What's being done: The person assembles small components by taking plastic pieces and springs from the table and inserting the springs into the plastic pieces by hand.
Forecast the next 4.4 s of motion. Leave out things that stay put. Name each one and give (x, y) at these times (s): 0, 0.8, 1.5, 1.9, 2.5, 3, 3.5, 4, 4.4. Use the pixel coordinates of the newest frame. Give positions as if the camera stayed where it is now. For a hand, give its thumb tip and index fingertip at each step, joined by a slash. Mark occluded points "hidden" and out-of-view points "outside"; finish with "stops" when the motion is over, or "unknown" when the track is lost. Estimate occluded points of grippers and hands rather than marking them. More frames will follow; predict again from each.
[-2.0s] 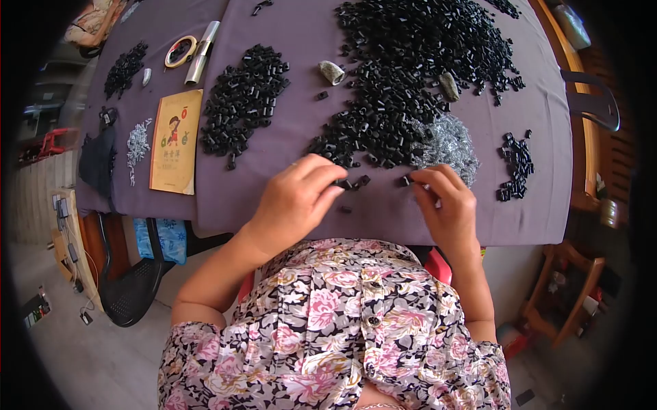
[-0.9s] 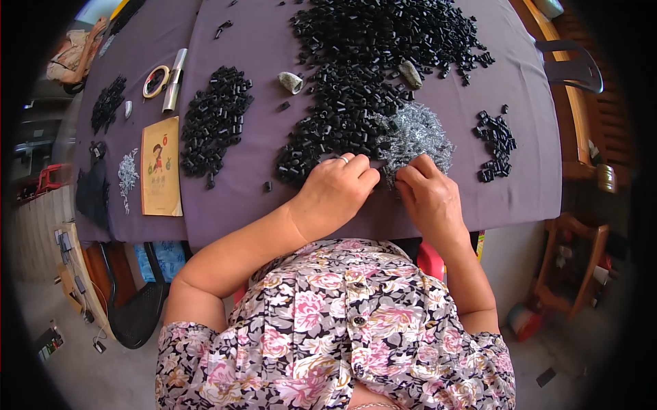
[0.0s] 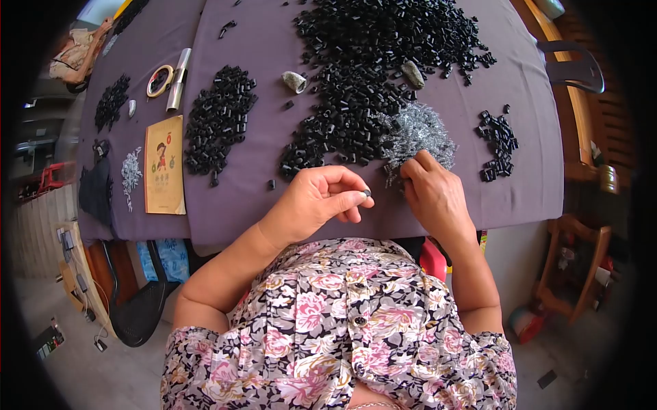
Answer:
black plastic shell: (366, 193) (369, 190) (365, 183) (365, 188) (356, 212) (334, 212) (315, 190) (336, 193) (342, 194)
black plastic plunger: hidden hidden hidden hidden hidden hidden (324, 186) (341, 193) (346, 193)
left hand: (360, 196)/(367, 191) (362, 192)/(366, 186) (357, 183)/(363, 176) (357, 188)/(360, 179) (353, 217)/(359, 212) (329, 213)/(335, 211) (310, 195)/(314, 189) (335, 198)/(339, 191) (340, 201)/(344, 192)
right hand: (410, 183)/(409, 175) (380, 196)/(383, 189) (378, 195)/(381, 189) (377, 193)/(382, 188) (369, 211)/(370, 205) (358, 214)/(352, 204) (333, 179)/(333, 171) (351, 194)/(342, 187) (355, 195)/(346, 186)

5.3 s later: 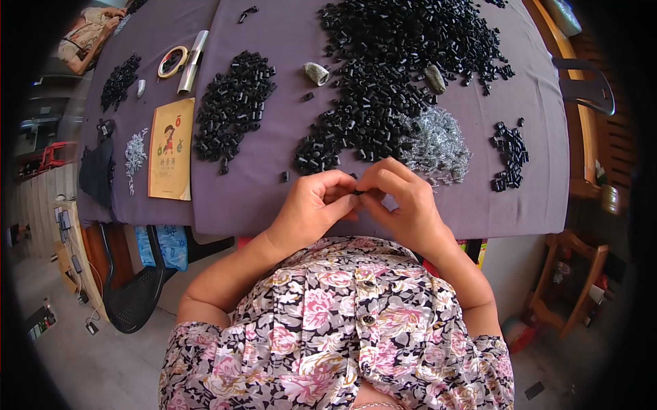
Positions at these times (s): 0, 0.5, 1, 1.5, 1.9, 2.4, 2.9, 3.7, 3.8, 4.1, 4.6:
black plastic shell: (355, 193) (363, 195) (364, 193) (364, 195) (367, 199) (373, 196) (371, 184) (370, 187) (371, 188) (372, 192) (377, 192)
black plastic plunger: (360, 193) (368, 196) (370, 192) (372, 195) (372, 198) (377, 197) (373, 183) (375, 186) (376, 187) (376, 191) (381, 192)
left hand: (357, 197)/(363, 189) (361, 200)/(366, 193) (360, 198)/(365, 191) (360, 201)/(364, 193) (361, 204)/(365, 196) (370, 202)/(374, 193) (363, 184)/(369, 184) (368, 193)/(371, 182) (368, 191)/(372, 182) (370, 198)/(375, 190) (372, 197)/(376, 190)
right hand: (367, 195)/(364, 187) (374, 199)/(374, 190) (379, 194)/(376, 185) (380, 199)/(374, 180) (382, 199)/(365, 169) (385, 194)/(364, 169) (382, 189)/(373, 171) (387, 187)/(382, 179) (386, 188)/(381, 180) (386, 192)/(381, 182) (390, 193)/(385, 183)

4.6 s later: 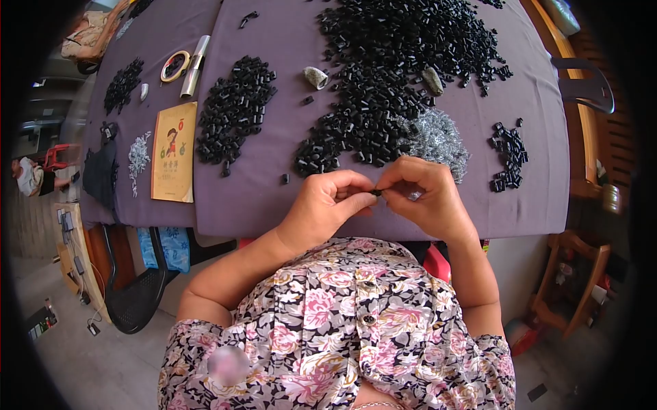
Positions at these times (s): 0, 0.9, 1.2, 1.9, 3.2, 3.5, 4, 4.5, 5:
black plastic shell: (375, 193) (372, 174) hidden hidden (487, 166) stops
black plastic shell: hidden hidden hidden (336, 208) (360, 204) (356, 207) (359, 206) (370, 200) (367, 197)
left hand: (370, 198)/(375, 191) (360, 174)/(374, 170) (363, 180)/(379, 187) (309, 159)/(319, 154) (353, 209)/(357, 198) (352, 211)/(356, 201) (352, 211)/(358, 203) (365, 206)/(370, 196) (363, 205)/(369, 198)
right hand: (388, 194)/(383, 184) (364, 196)/(370, 158) (363, 197)/(370, 168) (486, 153)/(491, 147) (416, 186)/(415, 180) (420, 185)/(420, 181) (414, 186)/(416, 180) (388, 203)/(389, 196) (378, 203)/(382, 197)

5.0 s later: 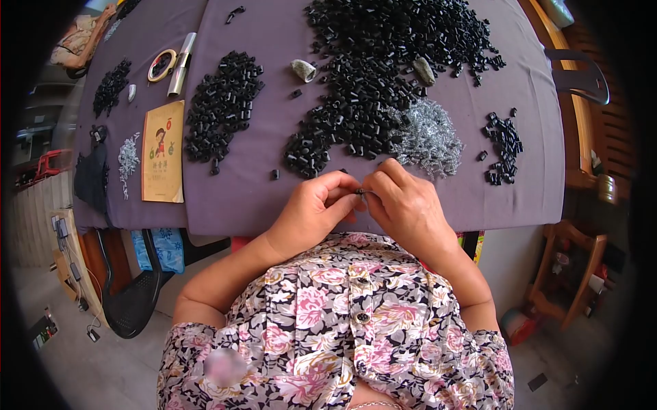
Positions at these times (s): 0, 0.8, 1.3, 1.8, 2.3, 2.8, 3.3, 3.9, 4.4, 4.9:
black plastic shell: (359, 191) (358, 188) (358, 194) (361, 196) (361, 215) (356, 203) (320, 193) (341, 195) (346, 195) (352, 197)
black plastic plunger: hidden hidden hidden hidden hidden hidden (328, 181) (347, 189) (353, 192) (358, 193)
left hand: (355, 199)/(362, 191) (352, 192)/(358, 185) (353, 197)/(359, 190) (355, 202)/(360, 192) (356, 220)/(362, 213) (352, 207)/(360, 204) (317, 198)/(322, 192) (338, 202)/(344, 192) (340, 204)/(346, 193) (349, 203)/(354, 196)
right hand: (371, 196)/(374, 190) (373, 201)/(374, 193) (374, 203)/(375, 194) (376, 204)/(379, 196) (372, 211)/(374, 202) (365, 205)/(364, 197) (347, 187)/(341, 177) (355, 197)/(355, 185) (358, 199)/(360, 187) (366, 200)/(364, 189)

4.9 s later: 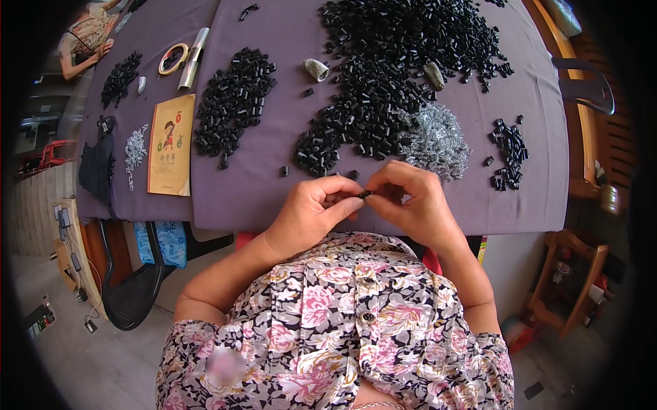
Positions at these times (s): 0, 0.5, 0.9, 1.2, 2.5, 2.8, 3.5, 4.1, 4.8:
black plastic shell: (361, 196) (368, 193) (369, 183) hidden hidden hidden hidden hidden hidden
left hand: (357, 202)/(362, 195) (364, 199)/(368, 195) (359, 184)/(371, 182) (358, 186)/(373, 188) (364, 184)/(381, 190) (363, 184)/(377, 189) (364, 172)/(375, 178) (367, 169)/(380, 176) (370, 174)/(383, 183)
right hand: (374, 199)/(373, 189) (378, 198)/(378, 191) (362, 200)/(365, 162) (357, 204)/(357, 172) (365, 198)/(364, 174) (363, 197)/(366, 182) (359, 192)/(362, 175) (360, 186)/(361, 171) (365, 192)/(364, 170)

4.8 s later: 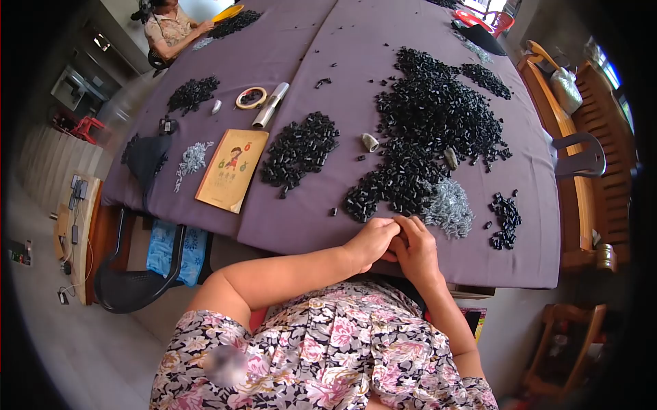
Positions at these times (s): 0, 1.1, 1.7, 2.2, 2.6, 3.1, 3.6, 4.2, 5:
black plastic shell: hidden hidden hidden hidden (406, 227) (396, 215) (394, 223) (390, 223) (385, 215)
left hand: (399, 224)/(408, 234) (401, 218)/(412, 224) (400, 221)/(410, 225) (397, 213)/(409, 221) (399, 221)/(411, 223) (392, 216)/(403, 220) (390, 224)/(396, 227) (389, 225)/(396, 226) (381, 216)/(391, 217)
right hand: (395, 237)/(396, 219) (396, 230)/(398, 214) (395, 230)/(398, 213) (394, 228)/(397, 211) (397, 234)/(398, 212) (407, 229)/(404, 209) (400, 226)/(397, 219) (397, 224)/(397, 220) (384, 228)/(385, 211)

